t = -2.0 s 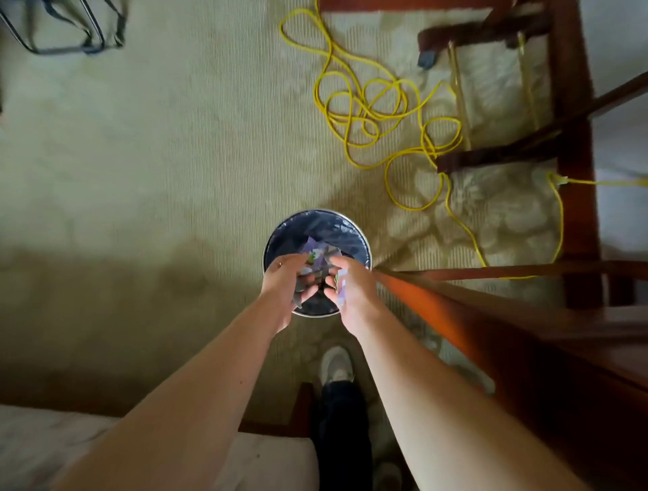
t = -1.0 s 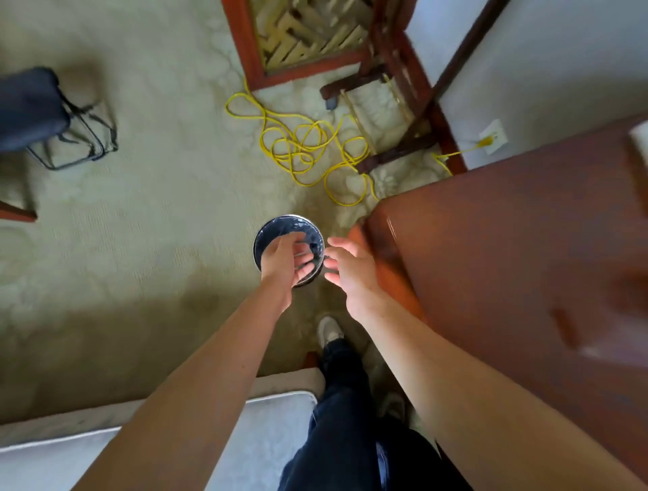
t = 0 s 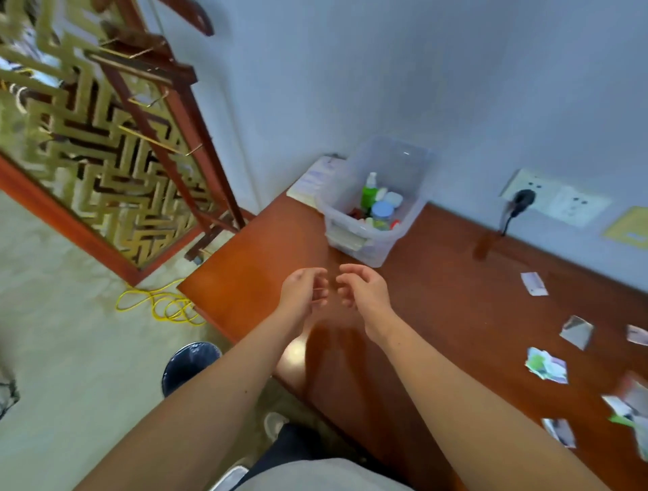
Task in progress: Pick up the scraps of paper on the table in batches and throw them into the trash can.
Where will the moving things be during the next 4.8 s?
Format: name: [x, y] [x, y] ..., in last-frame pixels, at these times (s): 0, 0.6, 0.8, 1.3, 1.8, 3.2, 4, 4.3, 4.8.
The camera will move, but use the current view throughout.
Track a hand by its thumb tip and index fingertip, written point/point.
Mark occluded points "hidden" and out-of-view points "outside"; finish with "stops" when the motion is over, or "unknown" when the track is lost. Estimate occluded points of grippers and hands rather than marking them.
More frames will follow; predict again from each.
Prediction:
bunch of green and purple paper scraps: [547, 365] [547, 365] [547, 365] [547, 365] [547, 365] [543, 363] [564, 358] [567, 356] [590, 389]
left hand: [319, 274]/[326, 272] [490, 293]/[495, 295] [536, 319]/[537, 322] [558, 404]/[571, 402] [559, 437]/[563, 413] [541, 370]/[534, 351] [553, 353]/[556, 346] [587, 363]/[563, 340] [553, 363]/[553, 351]
right hand: [344, 280]/[339, 270] [525, 309]/[523, 295] [578, 344]/[577, 330] [601, 425]/[601, 410] [593, 457]/[572, 432] [544, 372]/[556, 360] [572, 352]/[571, 347] [575, 360]/[574, 348] [581, 358]/[588, 369]

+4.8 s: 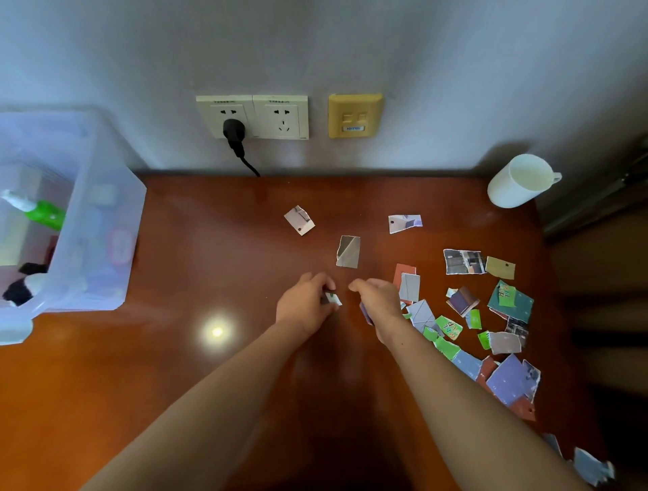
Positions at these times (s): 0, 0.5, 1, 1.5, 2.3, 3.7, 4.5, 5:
bunch of green and purple paper scraps: [366, 313] [363, 298] [357, 283] [352, 268] [352, 290] outside outside outside
grey paper scrap: [348, 251] [348, 251] [344, 249] [336, 245] [331, 259] outside outside outside
pale pink printed paper scrap: [299, 220] [299, 220] [300, 219] [301, 220] [293, 247] outside outside outside
left hand: [336, 302]/[333, 288] [323, 276]/[317, 275] [312, 241]/[305, 233] [305, 223]/[284, 208] [294, 252]/[297, 251] outside outside outside
right hand: [353, 284]/[358, 296] [349, 271]/[357, 268] [345, 265]/[350, 232] [335, 241]/[331, 240] [336, 250]/[334, 249] outside outside outside

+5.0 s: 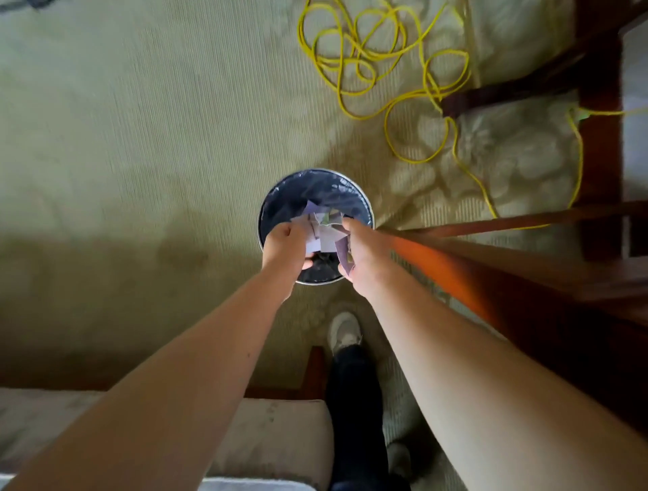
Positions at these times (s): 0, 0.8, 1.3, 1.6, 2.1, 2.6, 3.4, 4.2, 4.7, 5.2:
bunch of green and purple paper scraps: [344, 254] [315, 246] hidden hidden hidden hidden hidden hidden hidden hidden
left hand: [304, 224]/[311, 230] [296, 247]/[306, 248] outside unknown
right hand: [342, 225]/[338, 235] [343, 255]/[345, 245] outside unknown

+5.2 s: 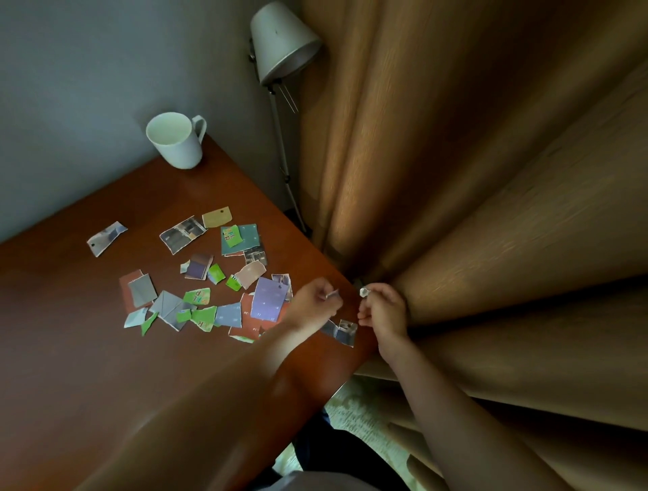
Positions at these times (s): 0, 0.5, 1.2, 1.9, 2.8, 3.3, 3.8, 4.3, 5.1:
purple paper scraps: [268, 299] [268, 299] [268, 299] [268, 298] [268, 291] [301, 335] [295, 336] [289, 337] hidden
red dotted paper scrap: [249, 316] [249, 316] [249, 316] [249, 316] [249, 316] [249, 316] [249, 316] [249, 316] [242, 301]
left hand: [336, 297]/[332, 301] [329, 332]/[333, 308] [308, 312]/[307, 313] [251, 308]/[243, 300] [230, 314]/[220, 318] [233, 314]/[241, 315] [249, 336]/[255, 319] [251, 339]/[251, 332] [247, 300]/[238, 297]
right hand: [368, 300]/[362, 292] [339, 318]/[344, 308] [332, 329]/[339, 329] [265, 302]/[270, 286] [263, 281]/[265, 282] [265, 315]/[261, 316] [262, 341]/[268, 326] [277, 316]/[266, 313] [261, 284]/[267, 282]

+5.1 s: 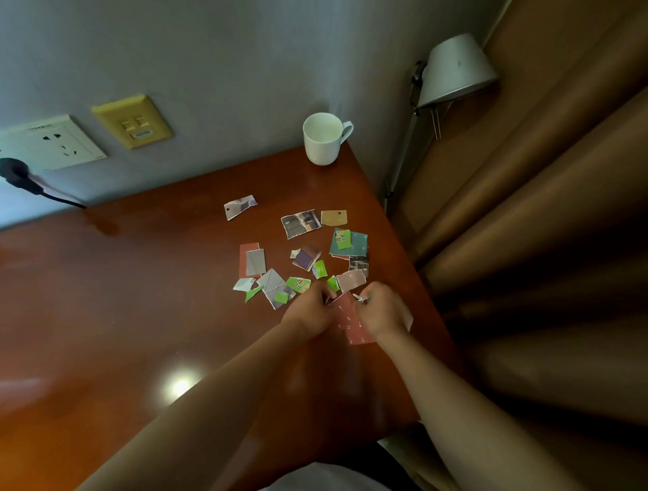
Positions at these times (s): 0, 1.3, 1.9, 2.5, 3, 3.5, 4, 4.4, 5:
purple paper scraps: hidden hidden [387, 336] [244, 343] outside outside outside outside outside
red dotted paper scrap: [336, 304] [342, 305] [344, 298] [178, 320] outside outside outside outside outside
left hand: [343, 304]/[334, 299] [344, 318]/[343, 314] [340, 305]/[338, 303] [196, 346]/[200, 328] outside outside outside outside outside
right hand: [358, 294]/[362, 294] [364, 305]/[382, 285] [367, 302]/[366, 301] [231, 327]/[211, 315] outside outside outside outside outside

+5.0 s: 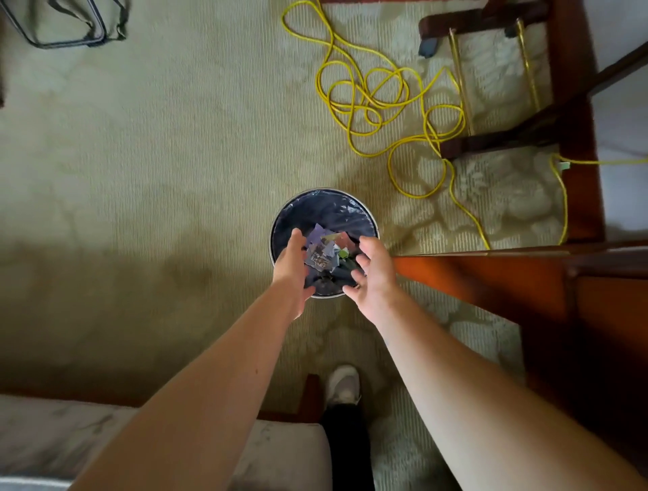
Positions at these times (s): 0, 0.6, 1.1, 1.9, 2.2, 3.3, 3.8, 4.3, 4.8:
left hand: [301, 231]/[310, 241] [620, 445]/outside unknown
right hand: [352, 239]/[350, 245] outside unknown

